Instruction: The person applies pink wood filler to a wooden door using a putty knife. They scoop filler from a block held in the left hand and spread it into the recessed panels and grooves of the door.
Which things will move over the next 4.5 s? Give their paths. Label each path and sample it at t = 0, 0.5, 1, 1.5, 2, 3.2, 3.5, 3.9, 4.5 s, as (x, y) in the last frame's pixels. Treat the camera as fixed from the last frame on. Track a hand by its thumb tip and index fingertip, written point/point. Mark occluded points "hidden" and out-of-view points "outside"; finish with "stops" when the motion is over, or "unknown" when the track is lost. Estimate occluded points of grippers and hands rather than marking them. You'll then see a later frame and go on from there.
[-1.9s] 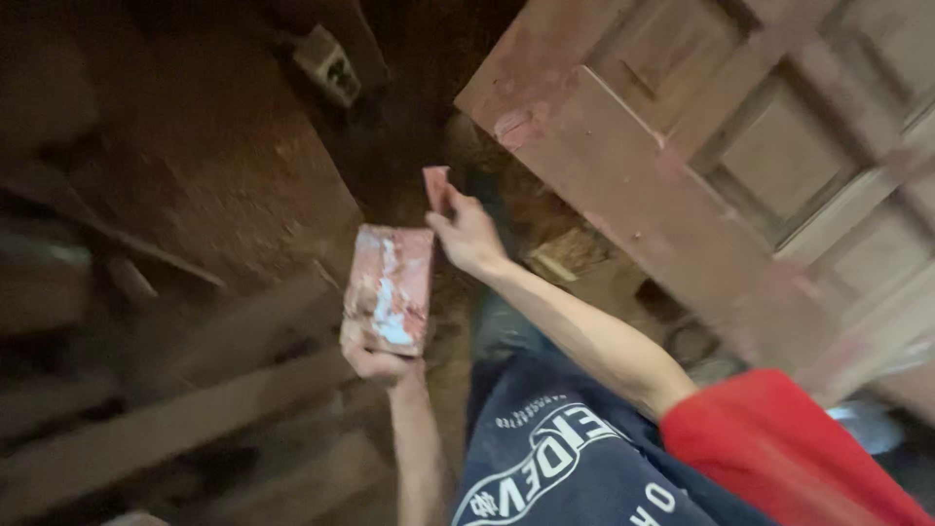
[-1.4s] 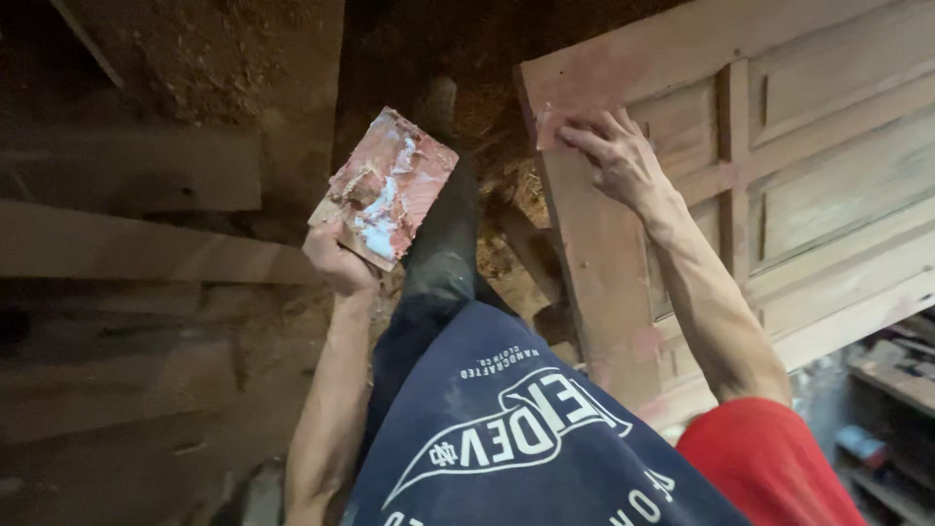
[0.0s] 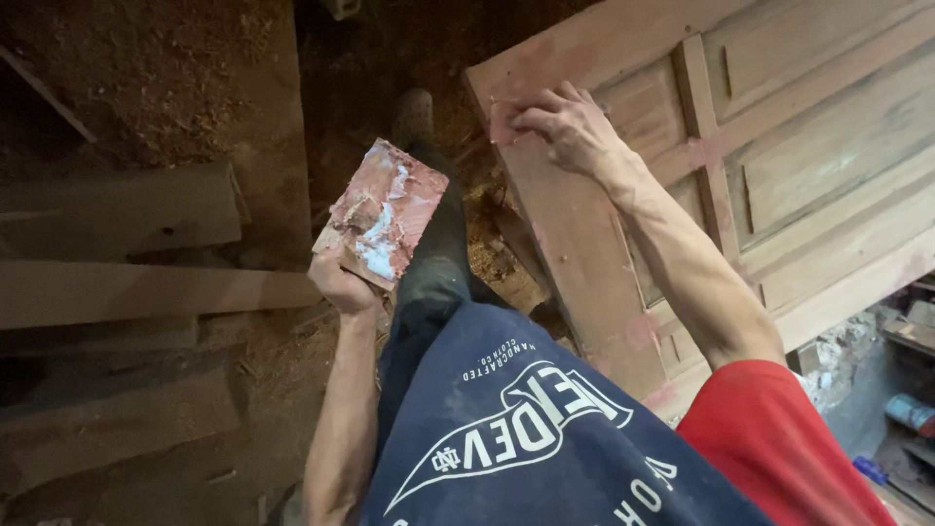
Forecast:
wooden block covered with pink filler: (381, 213) (387, 204) (403, 199) (422, 181) (422, 172) (714, 144) (713, 104) (722, 76) outside
putty knife: (514, 124) (548, 104) (539, 154) (577, 109) (561, 135) (693, 264) (795, 261) (770, 182) (713, 54)
left hand: (329, 247)/(360, 250) (335, 241)/(357, 233) (356, 226)/(376, 181) (370, 201)/(390, 158) (373, 189)/(392, 204) (655, 128)/(690, 109) (637, 83)/(624, 110) (671, 51)/(673, 57) outside
right hand: (545, 136)/(517, 127) (585, 115)/(555, 88) (542, 177)/(530, 164) (569, 132)/(562, 114) (564, 156)/(553, 121) (677, 278)/(697, 262) (783, 276)/(802, 264) (768, 195)/(777, 181) (701, 68)/(720, 49)

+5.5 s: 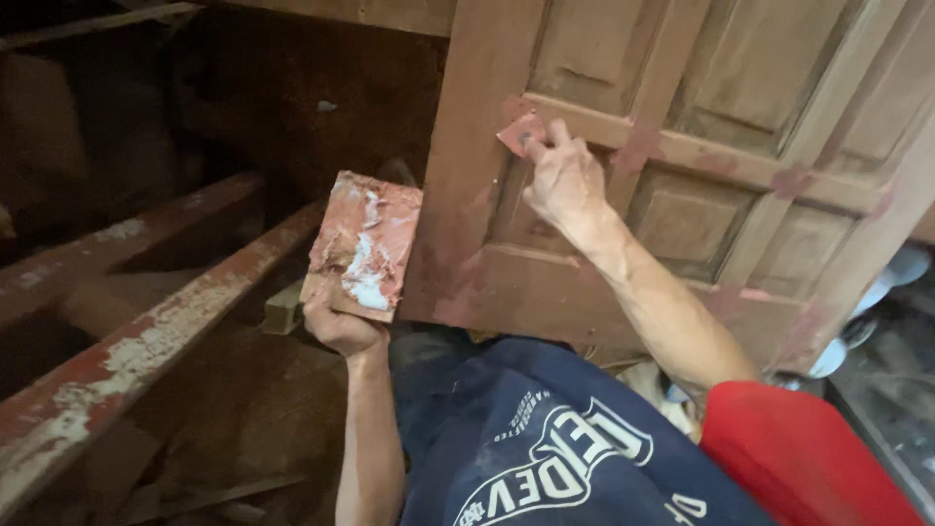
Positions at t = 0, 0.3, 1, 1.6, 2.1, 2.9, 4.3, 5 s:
wooden block covered with pink filler: (364, 244) (368, 204) (350, 121) (336, 86) (340, 94) (446, 92) (454, 173) (433, 157)
putty knife: (530, 140) (511, 134) (502, 123) (520, 116) (514, 127) (484, 172) (591, 187) (595, 181)
left hand: (316, 285)/(323, 236) (306, 235)/(322, 190) (265, 134)/(301, 98) (250, 92)/(294, 69) (255, 92)/(294, 68) (351, 78)/(391, 65) (384, 186)/(404, 168) (364, 171)/(390, 148)
right hand: (539, 182)/(526, 141) (514, 174)/(517, 124) (482, 136)/(491, 120) (495, 136)/(504, 123) (499, 140)/(504, 102) (489, 204)/(494, 176) (577, 203)/(589, 193) (591, 198)/(600, 181)

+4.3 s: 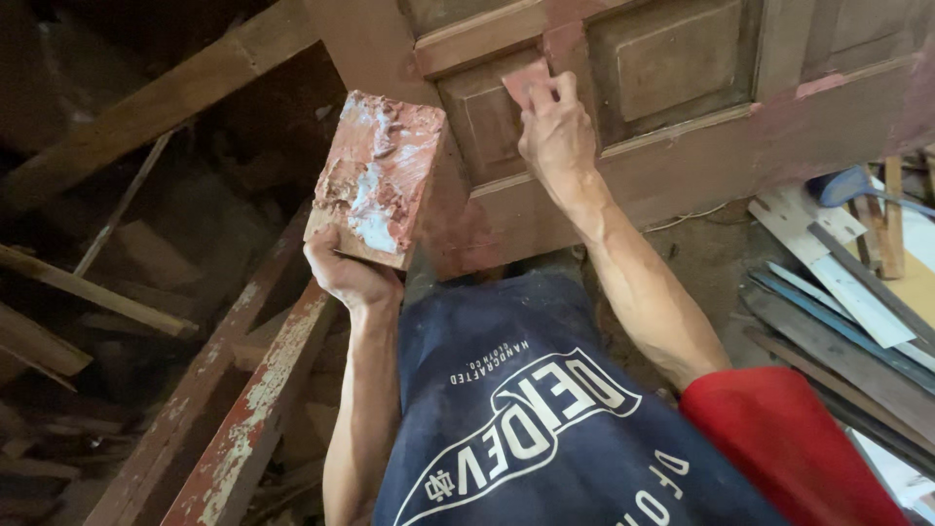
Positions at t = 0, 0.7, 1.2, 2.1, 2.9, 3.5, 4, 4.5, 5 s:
wooden block covered with pink filler: (377, 178) (351, 177) (350, 178) (304, 95) (273, 157) (280, 177) (272, 171) stops
putty knife: (533, 91) (522, 93) (526, 82) (450, 160) (452, 81) (422, 62) (418, 58) (421, 72) (404, 88)
left hand: (322, 229)/(337, 198) (301, 228)/(317, 191) (298, 223)/(316, 190) (245, 164)/(255, 121) (232, 221)/(256, 200) (238, 229)/(258, 211) (226, 221)/(247, 195) stops
right hand: (527, 116)/(535, 98) (527, 113)/(528, 90) (522, 104)/(528, 81) (449, 168)/(452, 146) (449, 94)/(454, 74) (449, 78)/(425, 56) (444, 78)/(427, 59) (457, 77)/(443, 73) (440, 107)/(409, 80)

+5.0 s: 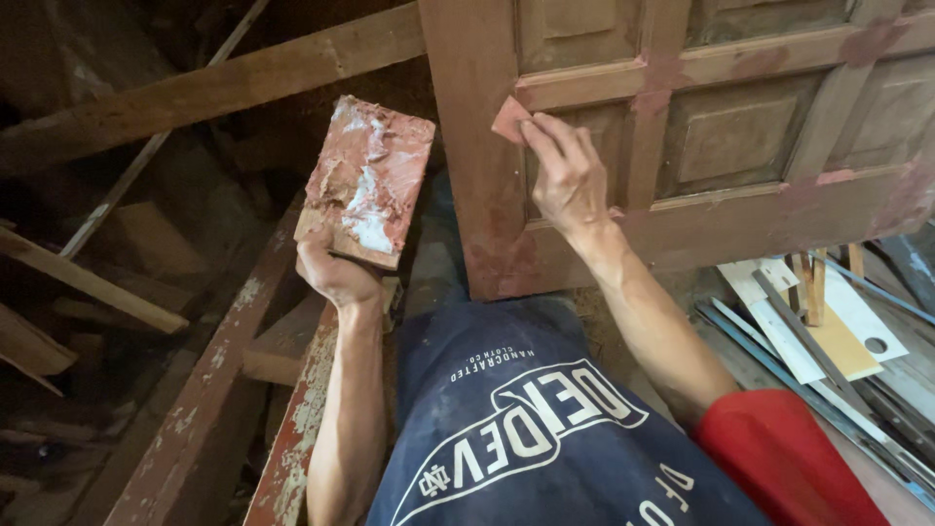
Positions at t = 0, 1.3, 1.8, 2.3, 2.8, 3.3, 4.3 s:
wooden block covered with pink filler: (367, 181) (368, 191) (364, 187) (362, 182) (370, 183) (549, 242) (637, 284)
putty knife: (520, 127) (520, 125) (520, 139) (543, 94) (545, 130) (757, 234) (826, 234)
left hand: (314, 231)/(332, 204) (320, 241)/(339, 219) (315, 238)/(327, 203) (309, 229)/(323, 201) (283, 233)/(323, 209) (542, 302)/(498, 274) (611, 315)/(617, 275)
right hand: (550, 151)/(529, 121) (544, 151)/(528, 126) (526, 173)/(520, 130) (554, 128)/(529, 84) (558, 152)/(541, 124) (747, 246)/(757, 231) (808, 251)/(816, 237)

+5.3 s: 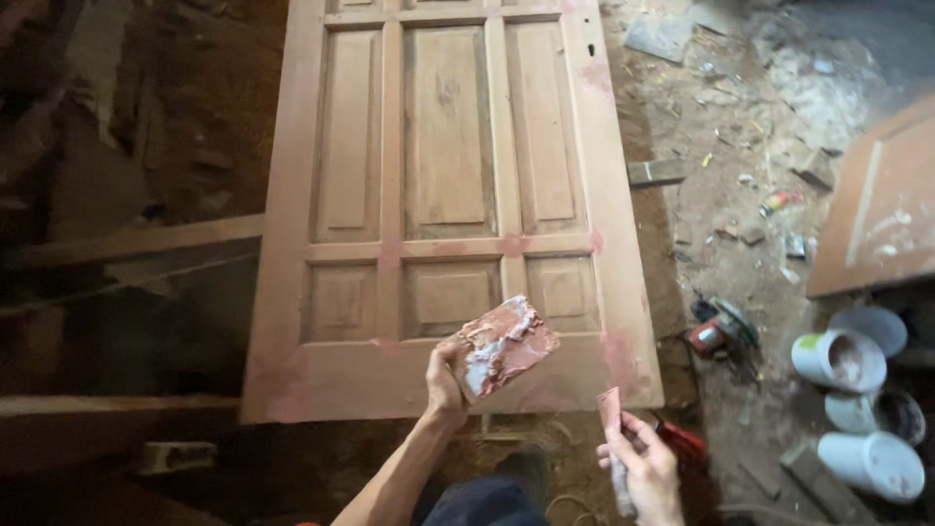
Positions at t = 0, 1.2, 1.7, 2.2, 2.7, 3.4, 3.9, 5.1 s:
wooden block covered with pink filler: (501, 348) (674, 190) (637, 101) (632, 57) (536, 13) (409, 66) (407, 52) (410, 45)
putty knife: (615, 443) (782, 177) (711, 80) outside outside outside (333, 15) (318, 0)
left hand: (456, 348)/(477, 329) (649, 216)/(653, 191) (626, 122)/(617, 107) (642, 66)/(614, 65) (543, 28)/(526, 32) (429, 75)/(419, 89) (429, 54)/(419, 74) (429, 45)/(419, 67)
right hand: (614, 431)/(614, 415) (789, 185)/(779, 172) (716, 83)/(710, 75) outside outside outside (352, 2)/(342, 17) outside/(329, 8)

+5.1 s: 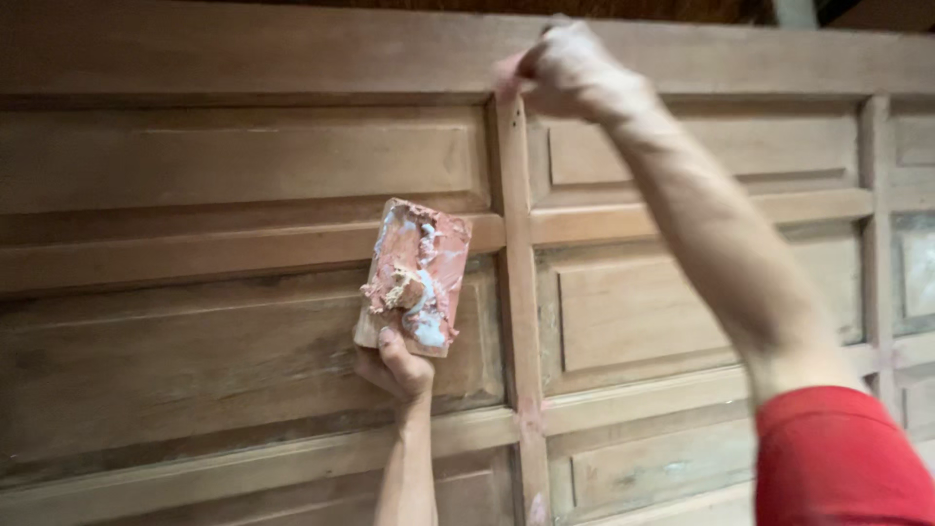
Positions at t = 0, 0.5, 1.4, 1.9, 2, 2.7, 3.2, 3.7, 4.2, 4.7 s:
putty knife: (517, 73) (526, 134) (525, 237) (525, 221) (521, 225) (474, 286) (457, 239) (464, 230) (486, 276) (476, 269)
left hand: (388, 329)/(376, 296) (385, 327)/(374, 296) (383, 322)/(373, 294) (383, 320)/(375, 294) (385, 322)/(376, 294) (376, 319)/(378, 297) (387, 323)/(392, 302) (386, 319)/(396, 305) (379, 314)/(388, 293) (382, 315)/(387, 294)
right hand: (521, 89)/(509, 97) (561, 151)/(526, 141) (565, 260)/(527, 235) (552, 258)/(521, 227) (552, 252)/(520, 219) (516, 294)/(476, 300) (465, 263)/(447, 281) (469, 261)/(447, 259) (504, 307)/(477, 275) (510, 303)/(474, 285)

